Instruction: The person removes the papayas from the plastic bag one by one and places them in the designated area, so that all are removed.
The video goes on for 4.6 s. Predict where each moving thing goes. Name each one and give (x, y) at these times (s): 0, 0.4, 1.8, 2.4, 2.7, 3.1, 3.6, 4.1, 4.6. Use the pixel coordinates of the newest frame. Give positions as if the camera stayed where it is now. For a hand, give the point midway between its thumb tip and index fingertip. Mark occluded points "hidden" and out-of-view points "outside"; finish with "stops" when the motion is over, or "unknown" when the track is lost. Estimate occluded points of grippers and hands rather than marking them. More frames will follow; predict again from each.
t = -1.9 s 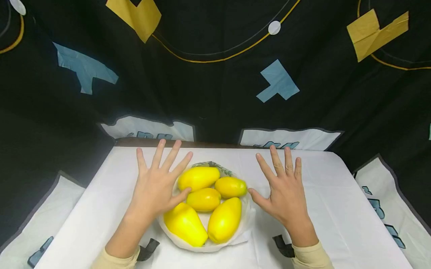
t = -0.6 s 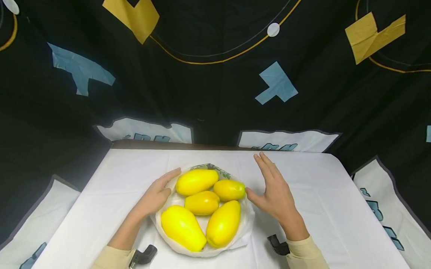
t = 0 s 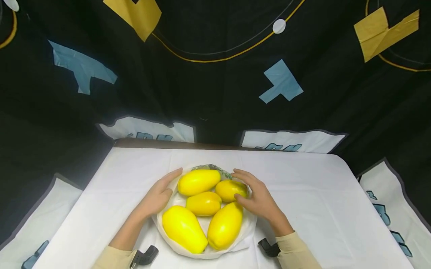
small yellow papaya with green tip: (232, 191) (232, 190) (257, 170) (271, 171) (272, 173) (271, 174) (263, 179) stops
right hand: (229, 184) (226, 188) (251, 169) (264, 169) (266, 170) (266, 171) (257, 170) (237, 187) (219, 213)

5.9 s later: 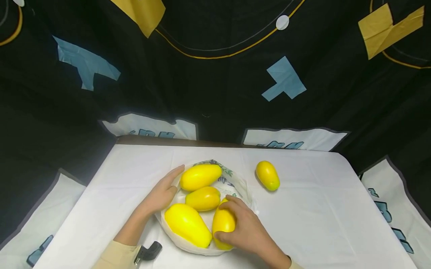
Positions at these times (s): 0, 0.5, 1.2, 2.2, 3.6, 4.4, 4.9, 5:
plump yellow papaya: (225, 225) (229, 219) (249, 194) (281, 179) (298, 185) stops
right hand: (212, 221) (217, 217) (238, 193) (272, 176) (288, 181) (295, 168) (277, 172) (272, 173)

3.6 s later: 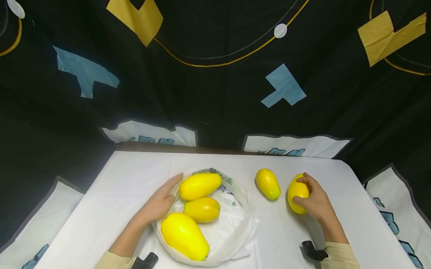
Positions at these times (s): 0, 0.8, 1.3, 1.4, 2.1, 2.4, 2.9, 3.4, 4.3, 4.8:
small orange-yellow papaya: (202, 210) (202, 210) (202, 210) (202, 210) (202, 210) (202, 210) (201, 211) (203, 215) (228, 200) (248, 188)
right hand: (289, 188) (296, 176) (277, 180) (272, 181) (231, 185) (209, 196) (194, 211) (195, 218) (219, 200) (240, 186)

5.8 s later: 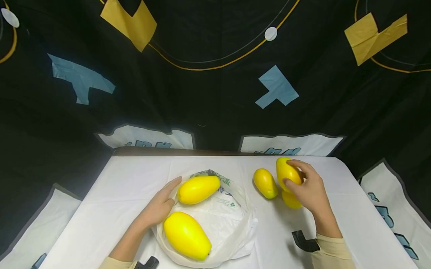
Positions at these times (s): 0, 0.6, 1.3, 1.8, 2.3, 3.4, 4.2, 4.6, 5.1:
small orange-yellow papaya: (289, 175) (310, 178) (319, 188) (317, 192) stops
right hand: (280, 170) (302, 172) (310, 182) (309, 185) (309, 180) (244, 180) (198, 210) (187, 224) (180, 232)

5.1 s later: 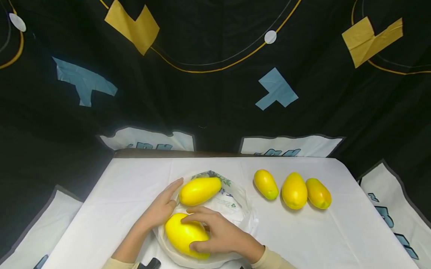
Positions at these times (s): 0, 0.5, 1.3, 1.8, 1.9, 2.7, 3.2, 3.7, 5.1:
large bright yellow papaya: (188, 235) (189, 234) (203, 227) (223, 218) (226, 218) (258, 221) (274, 226) (284, 229) (282, 229)
right hand: (182, 232) (183, 232) (197, 224) (217, 216) (221, 215) (252, 217) (268, 220) (277, 224) (253, 205)

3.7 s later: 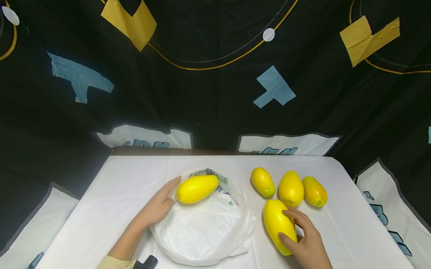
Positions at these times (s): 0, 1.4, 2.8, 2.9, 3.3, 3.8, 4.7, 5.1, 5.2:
elongated yellow papaya: (197, 189) (197, 189) (197, 189) (197, 189) (197, 189) (196, 189) (197, 196) stops
right hand: (273, 221) (250, 203) (208, 179) (207, 177) (201, 176) (193, 181) (188, 188) stops

